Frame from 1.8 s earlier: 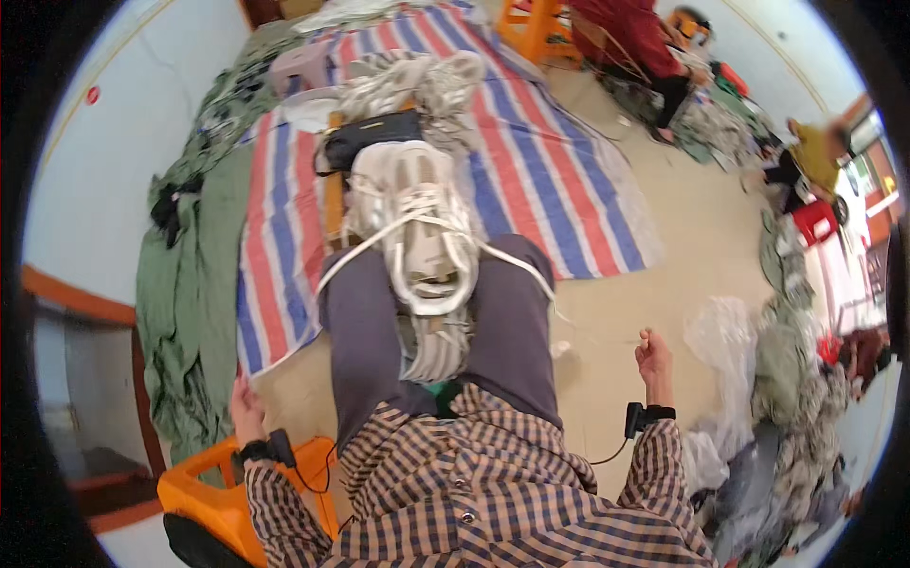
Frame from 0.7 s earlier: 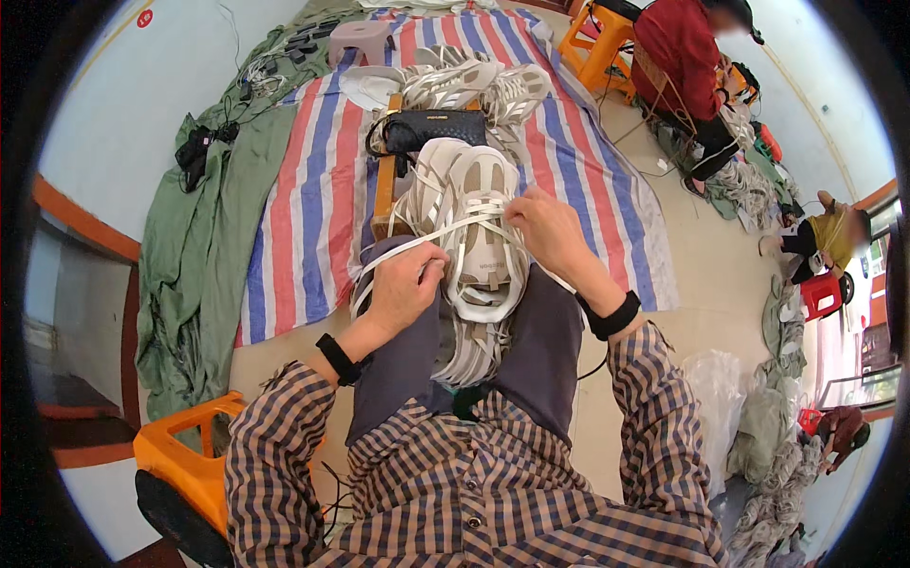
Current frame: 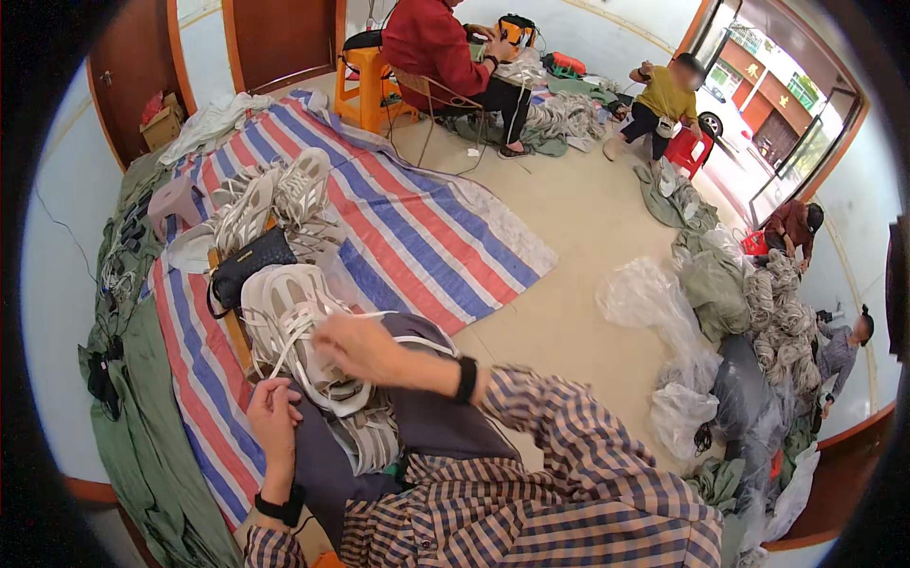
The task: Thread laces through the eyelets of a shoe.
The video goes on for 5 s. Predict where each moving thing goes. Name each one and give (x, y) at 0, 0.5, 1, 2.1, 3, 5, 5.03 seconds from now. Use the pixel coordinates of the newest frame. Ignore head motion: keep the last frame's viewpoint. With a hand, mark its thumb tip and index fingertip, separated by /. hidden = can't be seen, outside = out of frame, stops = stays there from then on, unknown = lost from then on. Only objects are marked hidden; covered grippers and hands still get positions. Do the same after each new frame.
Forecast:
left hand: (282, 389)/(287, 385) (348, 438)/(352, 429) (367, 459)/(364, 435) (284, 350)/(282, 347) (287, 334)/(281, 330) (338, 367)/(335, 355) (336, 362)/(332, 350)
right hand: (323, 350)/(320, 339) (349, 459)/(349, 471) (390, 460)/(394, 463) (328, 354)/(305, 334) (328, 354)/(297, 328) (351, 332)/(333, 321) (351, 332)/(333, 321)

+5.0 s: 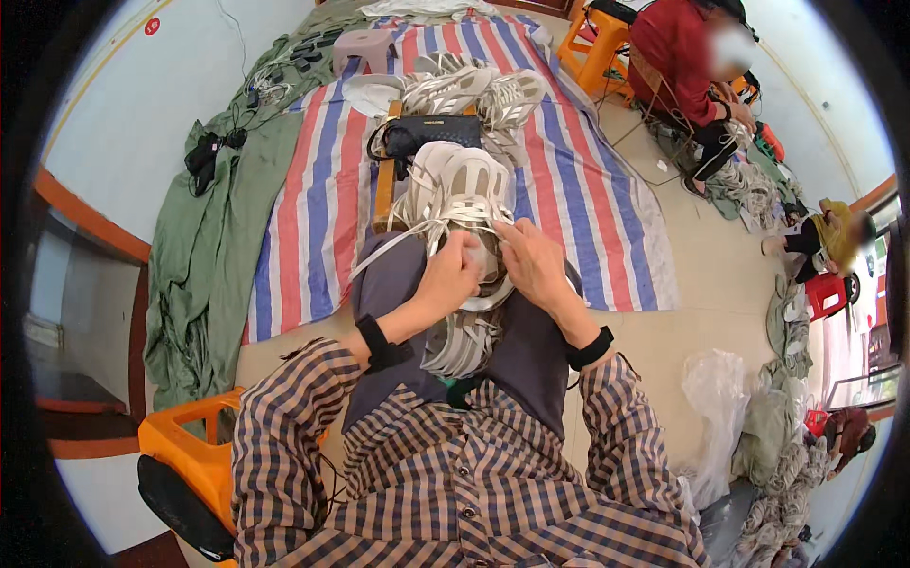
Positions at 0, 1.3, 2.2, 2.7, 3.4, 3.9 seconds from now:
white shoelace: (469, 217) (473, 225) (474, 227) (482, 224) (480, 221) (491, 219)
left hand: (476, 262)/(477, 250) (499, 347)/(495, 343) (498, 340)/(505, 339) (460, 223)/(460, 210) (459, 226)/(455, 227) (461, 227)/(460, 221)
right hand: (508, 246)/(499, 226) (520, 278)/(523, 240) (545, 352)/(529, 348) (565, 334)/(544, 333) (641, 349)/(624, 343) (662, 403)/(655, 397)

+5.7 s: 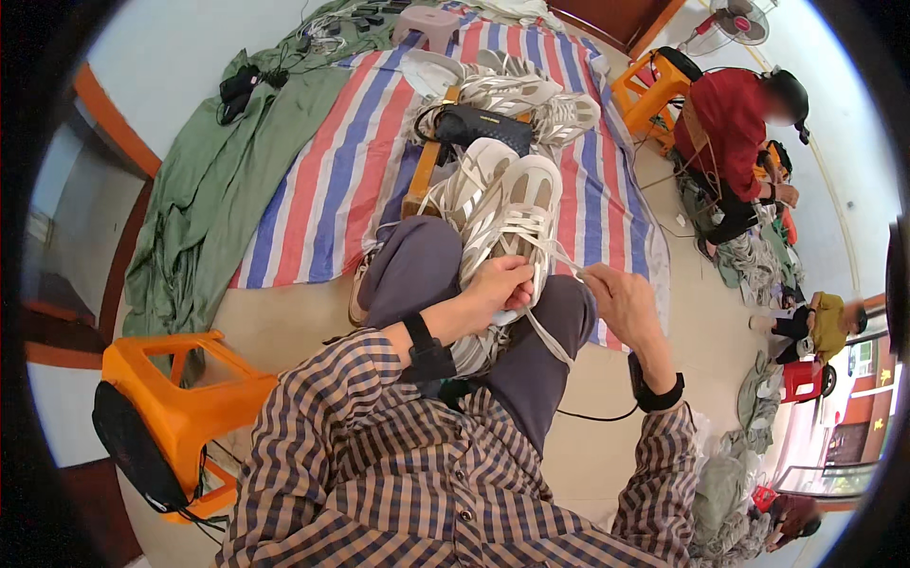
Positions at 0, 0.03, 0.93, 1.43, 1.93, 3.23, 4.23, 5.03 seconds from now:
left hand: (530, 269)/(534, 269) (530, 268)/(533, 267) (449, 377)/(441, 382) (270, 520)/(285, 528) (305, 290)/(309, 270) (475, 259)/(476, 220) (468, 255)/(472, 219) (459, 261)/(471, 249)
right hand: (591, 277)/(589, 276) (589, 277)/(586, 277) (564, 276)/(563, 281) (542, 260)/(540, 253) (539, 301)/(538, 294) (541, 320)/(546, 307) (580, 291)/(579, 277) (637, 316)/(625, 312)

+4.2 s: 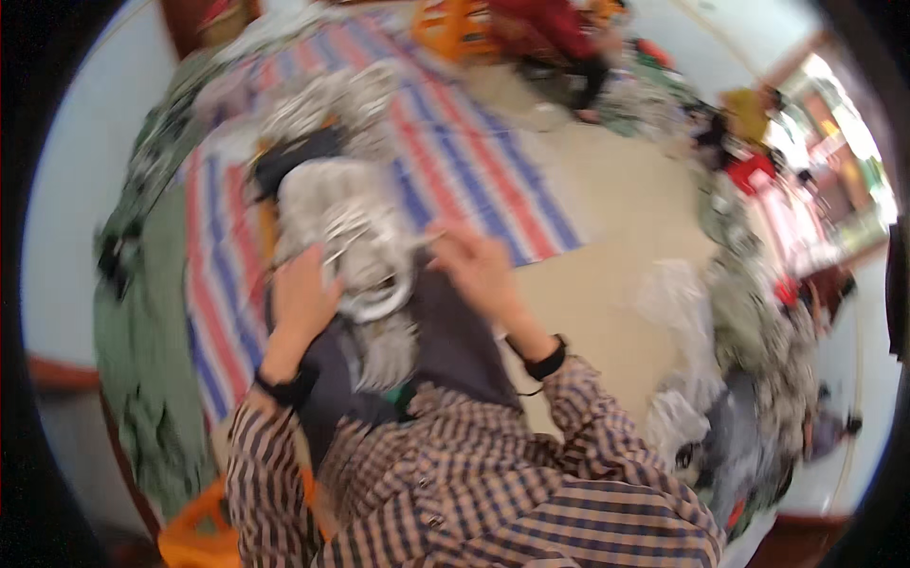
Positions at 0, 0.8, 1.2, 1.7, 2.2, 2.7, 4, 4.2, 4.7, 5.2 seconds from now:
left hand: (334, 281)/(316, 250) (319, 297)/(321, 279) (211, 310)/(218, 299) (117, 413)/(115, 402) (276, 312)/(285, 306) (291, 290)/(303, 288) (284, 288)/(296, 290) (285, 287)/(296, 289) (283, 296)/(295, 291) (304, 292)/(313, 287)
right hand: (432, 247)/(426, 234) (491, 235)/(477, 239) (624, 198)/(615, 183) (655, 248)/(653, 240) (423, 232)/(421, 235) (389, 229)/(381, 220) (396, 234)/(393, 248) (396, 234)/(393, 247) (394, 233)/(388, 244) (383, 220)/(390, 227)

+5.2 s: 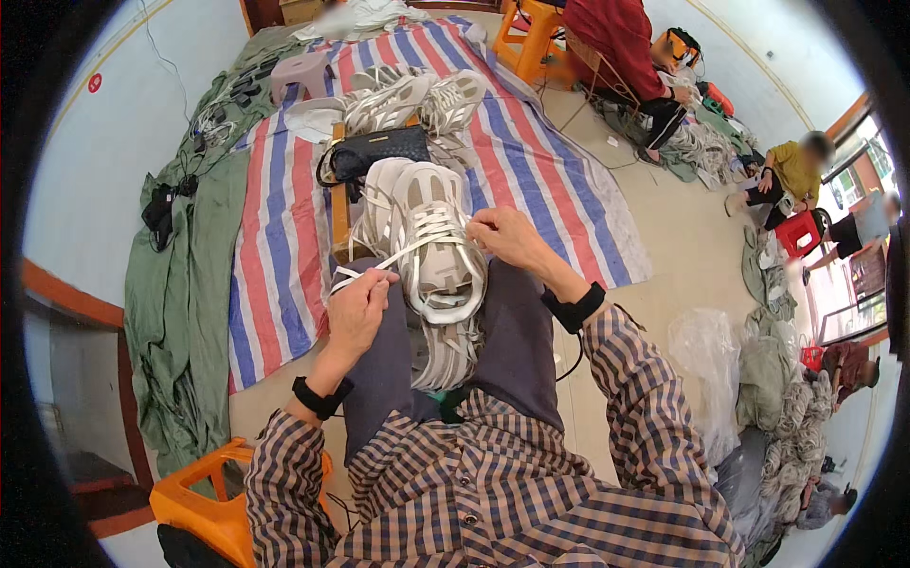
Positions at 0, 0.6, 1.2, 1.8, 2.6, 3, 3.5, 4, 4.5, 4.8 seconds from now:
left hand: (382, 280)/(391, 277) (389, 282)/(396, 279) (404, 253)/(403, 260) (419, 255)/(415, 255) (414, 266)/(407, 246) (408, 268)/(414, 250) (407, 264)/(408, 255) (433, 265)/(429, 241) (447, 241)/(446, 243) (482, 389)/(475, 385)
right hand: (473, 228)/(476, 236) (464, 239)/(468, 237) (436, 232)/(438, 226) (463, 258)/(464, 223) (477, 251)/(469, 229) (468, 252)/(464, 229) (456, 258)/(450, 236) (455, 260)/(452, 234) (468, 253)/(464, 229) (470, 259)/(465, 227)

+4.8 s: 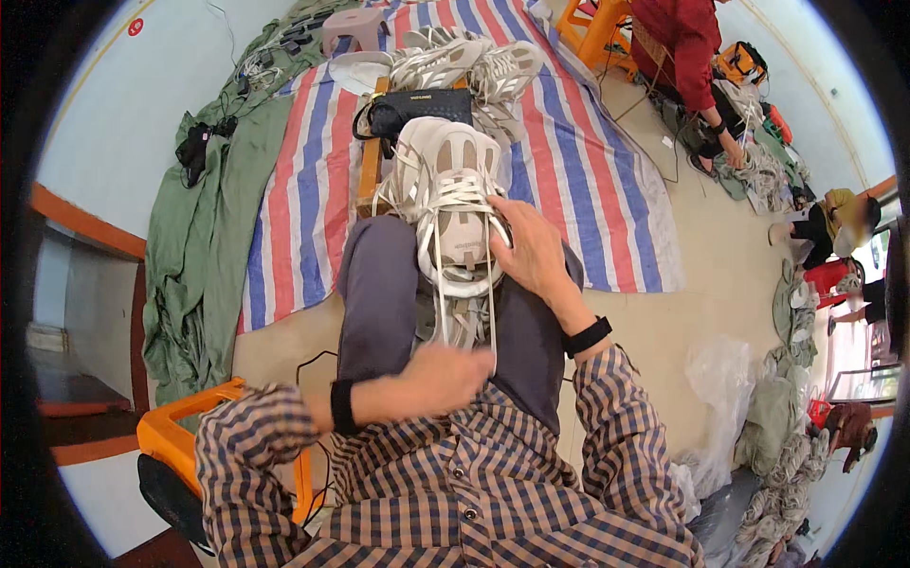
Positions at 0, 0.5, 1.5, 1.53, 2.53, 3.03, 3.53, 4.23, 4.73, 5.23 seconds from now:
left hand: (484, 373)/(478, 367) (459, 389)/(459, 383) (424, 329)/(429, 326) (425, 330)/(429, 326) (428, 333)/(434, 332) (414, 332)/(417, 332) (425, 333)/(428, 331) (412, 330)/(415, 330) (421, 330)/(426, 327) (426, 326)/(429, 326)
right hand: (495, 234)/(495, 199) (516, 291)/(506, 263) (515, 228)/(515, 220) (513, 226)/(513, 218) (493, 218)/(492, 215) (467, 236)/(467, 223) (484, 214)/(477, 204) (448, 231)/(450, 224) (485, 229)/(472, 216) (476, 237)/(470, 218)

